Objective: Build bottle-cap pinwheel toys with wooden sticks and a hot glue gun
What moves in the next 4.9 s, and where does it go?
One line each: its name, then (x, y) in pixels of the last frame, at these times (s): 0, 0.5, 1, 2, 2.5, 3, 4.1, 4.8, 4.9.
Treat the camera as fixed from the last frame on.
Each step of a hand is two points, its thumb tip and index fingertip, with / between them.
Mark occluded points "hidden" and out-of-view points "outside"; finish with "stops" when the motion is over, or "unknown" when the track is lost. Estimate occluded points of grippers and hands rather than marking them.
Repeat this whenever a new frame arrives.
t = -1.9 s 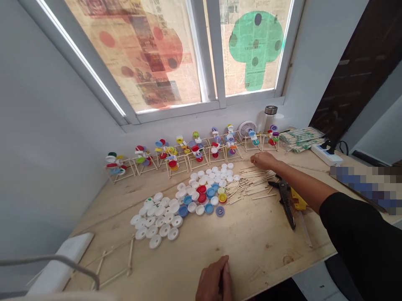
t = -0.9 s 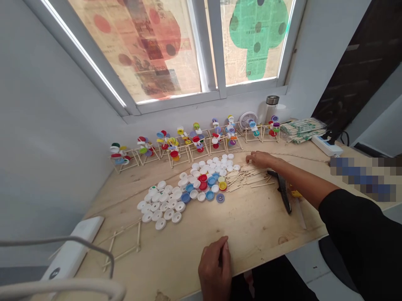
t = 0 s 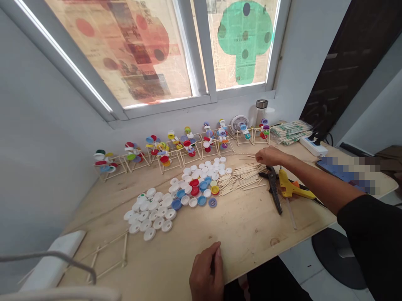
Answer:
left hand: (219, 255)/(220, 246) (227, 230)/(229, 226) (242, 186)/(244, 185) (240, 178)/(241, 178) (238, 178)/(238, 178) (240, 178)/(241, 181) (228, 165)/(228, 168) (244, 160)/(242, 156) (244, 160)/(243, 157)
right hand: (260, 161)/(259, 164) (263, 169)/(262, 171) (261, 169)/(262, 170) (259, 169)/(261, 171) (259, 170)/(261, 171) (259, 168)/(260, 170) (262, 153)/(261, 155) (259, 155)/(261, 154) (259, 155)/(261, 153)

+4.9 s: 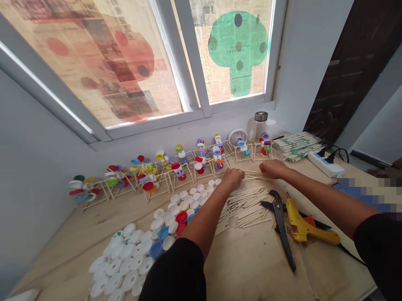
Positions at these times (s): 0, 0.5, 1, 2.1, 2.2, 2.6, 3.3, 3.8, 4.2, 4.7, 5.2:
purple-blue bottle cap: (205, 249) (205, 249) (205, 249) (205, 249) (205, 249) (205, 249) (205, 249) (202, 246) (202, 259) (206, 265) (206, 260)
white bottle cap: (180, 248) (180, 248) (180, 248) (180, 248) (180, 248) (180, 248) (180, 248) (181, 247) (184, 257) (188, 272) (185, 275)
thin wooden stick: (252, 173) (253, 176) (252, 176) (258, 179) stops
left hand: (245, 183)/(243, 178) (246, 185)/(244, 179) (245, 188)/(242, 181) (237, 239)/(240, 237) (239, 238)/(242, 236) (242, 235)/(246, 235) (185, 275)/(189, 266) (180, 262)/(183, 252) (180, 279)/(184, 276) (188, 282)/(185, 271) (183, 291)/(181, 270)
right hand: (262, 176)/(264, 174) (260, 182)/(263, 179) (261, 178)/(264, 176) (268, 237)/(269, 243) (265, 235)/(265, 239) (258, 228)/(258, 231) (222, 252)/(224, 259) (204, 256)/(207, 248) (211, 257)/(211, 260) (206, 269)/(209, 263) (206, 266)/(204, 252)

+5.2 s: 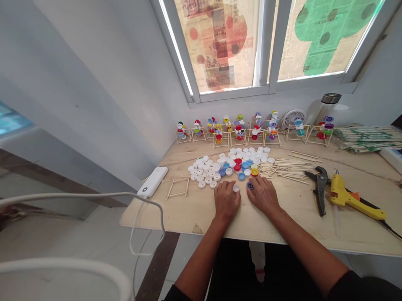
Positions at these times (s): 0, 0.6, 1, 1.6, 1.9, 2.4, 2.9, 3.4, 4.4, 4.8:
purple-blue bottle cap: (250, 186) (250, 186) (248, 186) (246, 190) (244, 190) (239, 189) (213, 190) hidden hidden hidden
left hand: (235, 192)/(235, 183) (219, 181)/(218, 175) (238, 191)/(240, 185) (242, 196)/(246, 191) (242, 196)/(243, 194) (238, 193)/(237, 194) (212, 195)/(213, 193) (210, 185)/(211, 180) (217, 181)/(218, 182) (216, 192)/(218, 195)
right hand: (250, 188)/(249, 182) (250, 188)/(248, 182) (249, 188)/(247, 182) (247, 193)/(240, 184) (246, 193)/(241, 183) (249, 192)/(242, 185) stops

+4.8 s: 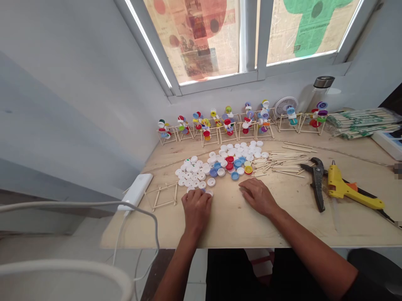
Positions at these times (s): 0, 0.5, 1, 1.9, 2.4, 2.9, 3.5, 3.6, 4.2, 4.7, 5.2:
left hand: (209, 198)/(211, 200) (212, 186)/(213, 188) (235, 191)/(235, 191) (237, 197)/(235, 187) (235, 197)/(234, 189) (237, 192)/(238, 183) (224, 180)/(223, 170) (223, 177)/(223, 168) (222, 173)/(222, 171) (223, 181)/(226, 180) (224, 157)/(226, 157)
right hand: (244, 190)/(238, 189) (244, 190)/(239, 189) (243, 192)/(239, 182) (244, 191)/(239, 187) (259, 187)/(252, 183) (259, 187)/(253, 185) (254, 175)/(248, 166) (252, 175)/(246, 166) (252, 177)/(245, 168) stops

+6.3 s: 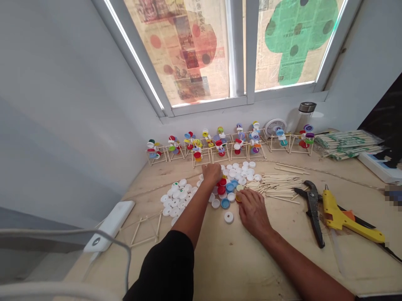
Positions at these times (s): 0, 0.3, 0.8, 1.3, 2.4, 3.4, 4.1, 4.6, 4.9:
yellow bottle cap: (224, 176) (224, 175) (234, 227) stops
red bottle cap: (222, 190) (222, 190) (223, 190) hidden (223, 199) (221, 215) stops
left hand: (223, 173)/(219, 169) (221, 172)/(219, 171) (223, 186)/(225, 185) (230, 199)/(232, 194) (221, 202)/(226, 196) (210, 203)/(209, 196) (207, 204)/(209, 198) (211, 195)/(214, 195) (211, 200)/(214, 199)

